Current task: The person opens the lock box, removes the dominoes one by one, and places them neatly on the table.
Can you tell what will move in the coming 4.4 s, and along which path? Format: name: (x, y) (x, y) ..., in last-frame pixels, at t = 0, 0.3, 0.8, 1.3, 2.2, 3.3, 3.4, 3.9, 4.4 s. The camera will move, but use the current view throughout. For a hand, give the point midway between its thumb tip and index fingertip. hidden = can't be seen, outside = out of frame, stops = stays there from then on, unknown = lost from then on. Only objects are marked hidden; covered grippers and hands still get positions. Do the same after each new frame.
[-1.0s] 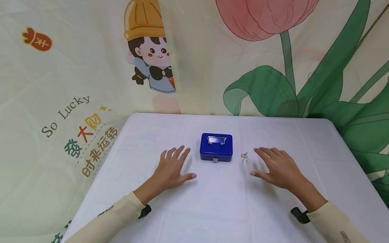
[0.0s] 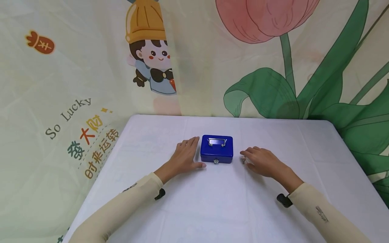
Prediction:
small silver keys on a ring: (244, 159) (243, 160) (243, 160) (243, 159) (243, 161) (243, 159) (243, 159) (241, 159) (235, 163)

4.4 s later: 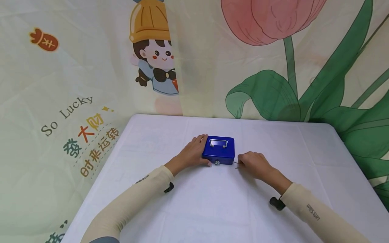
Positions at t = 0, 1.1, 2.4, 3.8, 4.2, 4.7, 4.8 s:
small silver keys on a ring: (237, 165) (224, 167) (218, 165) stops
right hand: (228, 163) (214, 171) (209, 170) (206, 169) stops

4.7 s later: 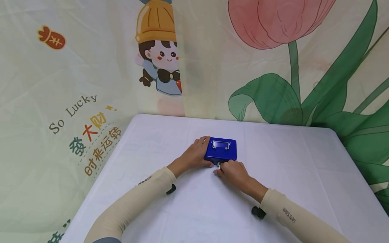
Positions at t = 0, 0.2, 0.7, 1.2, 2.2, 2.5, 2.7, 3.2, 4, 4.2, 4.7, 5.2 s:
right hand: (207, 172) (208, 172) (208, 170) (209, 169) (209, 170) (210, 170) (211, 170) (212, 171) (216, 166) (218, 159) (219, 152) (219, 153)

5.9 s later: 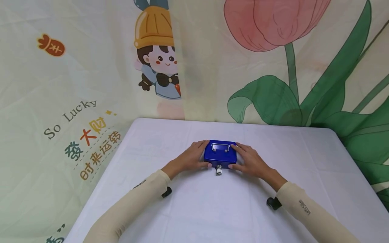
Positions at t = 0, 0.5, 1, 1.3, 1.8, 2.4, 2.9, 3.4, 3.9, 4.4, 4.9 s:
left hand: (200, 152) (200, 151) (200, 150) (199, 150) (199, 149) (198, 150) (198, 147) (198, 143) (198, 140) (197, 137) (197, 135)
right hand: (219, 155) (219, 154) (220, 154) (220, 154) (221, 154) (222, 154) (222, 150) (222, 146) (222, 143) (223, 141) (223, 139)

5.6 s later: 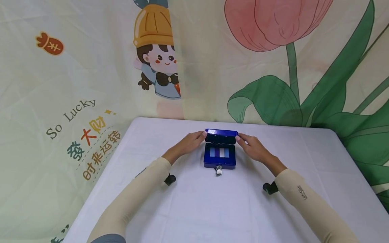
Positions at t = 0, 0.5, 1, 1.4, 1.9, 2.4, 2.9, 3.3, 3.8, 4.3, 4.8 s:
left hand: (197, 132) (197, 130) (198, 129) (197, 127) (197, 127) (197, 130) (198, 140) (199, 149) (198, 154) stops
right hand: (225, 134) (226, 133) (225, 132) (225, 131) (225, 130) (225, 131) (227, 134) (219, 140) (209, 150) (204, 153) (202, 155)

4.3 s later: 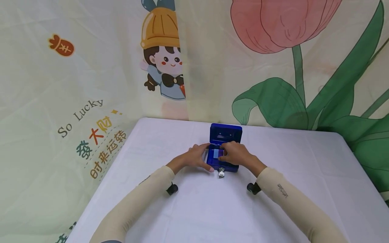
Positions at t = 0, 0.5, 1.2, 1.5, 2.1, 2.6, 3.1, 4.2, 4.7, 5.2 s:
right hand: (209, 154) (206, 156) (205, 156) (204, 156) (203, 156) stops

